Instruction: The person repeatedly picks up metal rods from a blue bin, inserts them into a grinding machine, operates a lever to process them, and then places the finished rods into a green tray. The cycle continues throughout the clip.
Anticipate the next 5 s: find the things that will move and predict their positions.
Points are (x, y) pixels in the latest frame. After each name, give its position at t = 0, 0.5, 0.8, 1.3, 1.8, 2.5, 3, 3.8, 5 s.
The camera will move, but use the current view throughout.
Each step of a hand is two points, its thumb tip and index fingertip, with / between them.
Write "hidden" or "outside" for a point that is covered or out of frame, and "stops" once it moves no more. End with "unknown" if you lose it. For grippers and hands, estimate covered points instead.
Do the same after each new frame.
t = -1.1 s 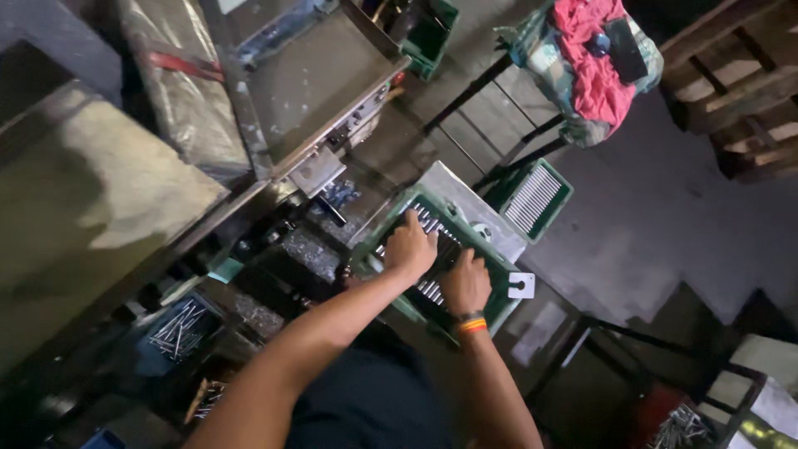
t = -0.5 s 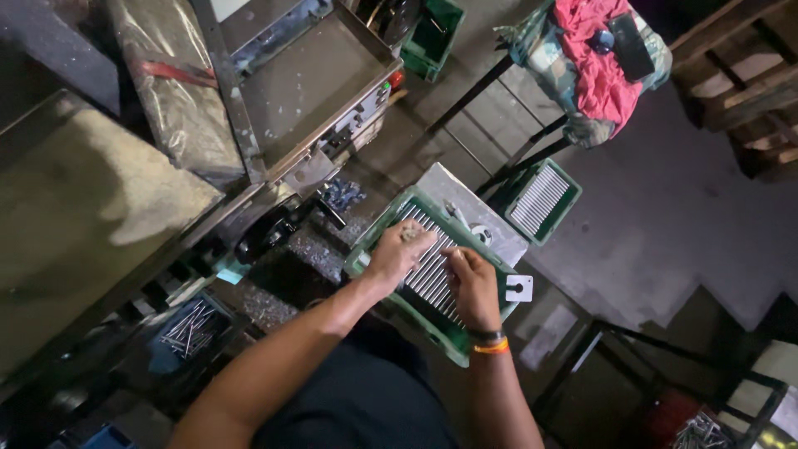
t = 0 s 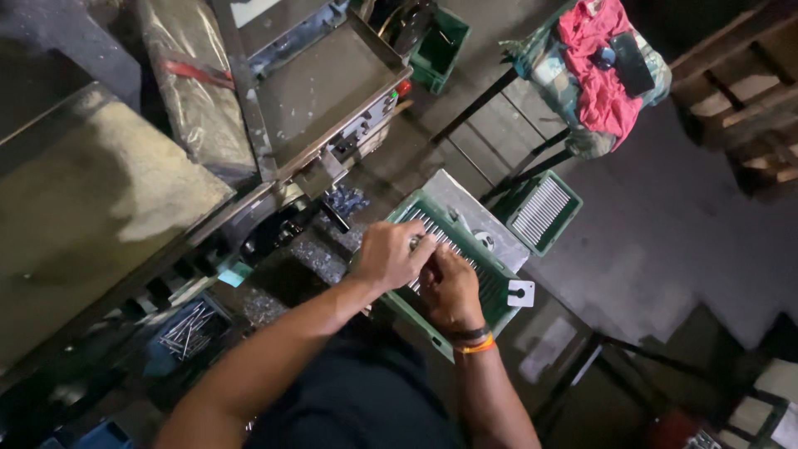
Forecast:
small metal ring clamp: (415, 242) (441, 229) (440, 236) (303, 219) (180, 330) outside outside outside hidden
shiny metal rod: hidden hidden hidden hidden hidden outside outside (119, 447) hidden
left hand: (434, 235)/(425, 239) (463, 219)/(456, 229) (437, 203)/(435, 213) (294, 200)/(297, 218) (145, 316)/(173, 323) outside outside outside outside
right hand: (445, 245)/(430, 257) (473, 237)/(462, 257) (450, 250)/(450, 237) (423, 254)/(426, 240) (392, 237)/(396, 224) outside outside (115, 422)/(131, 433) (349, 261)/(357, 252)

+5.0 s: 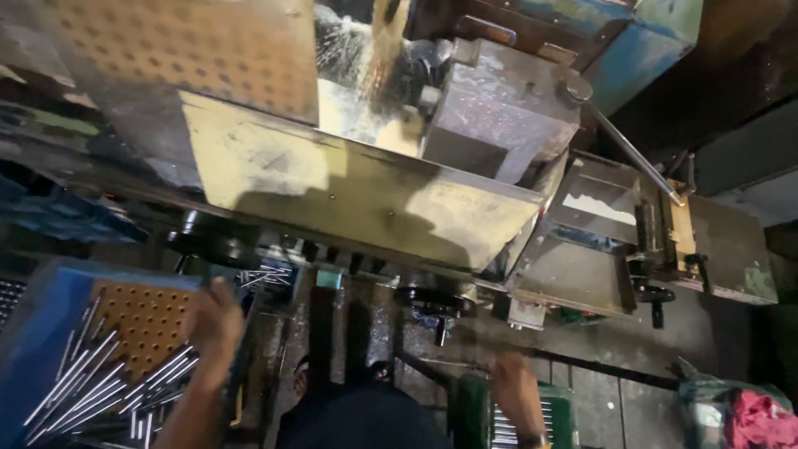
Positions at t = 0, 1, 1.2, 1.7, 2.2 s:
left hand: (219, 281)/(217, 295) (212, 283)/(212, 304) (213, 284)/(211, 301) (205, 287)/(212, 311) (365, 133)/(376, 139)
right hand: (495, 363)/(499, 361) (506, 414)/(504, 421) (506, 411)/(504, 418) (522, 365)/(520, 373) (524, 268)/(521, 279)

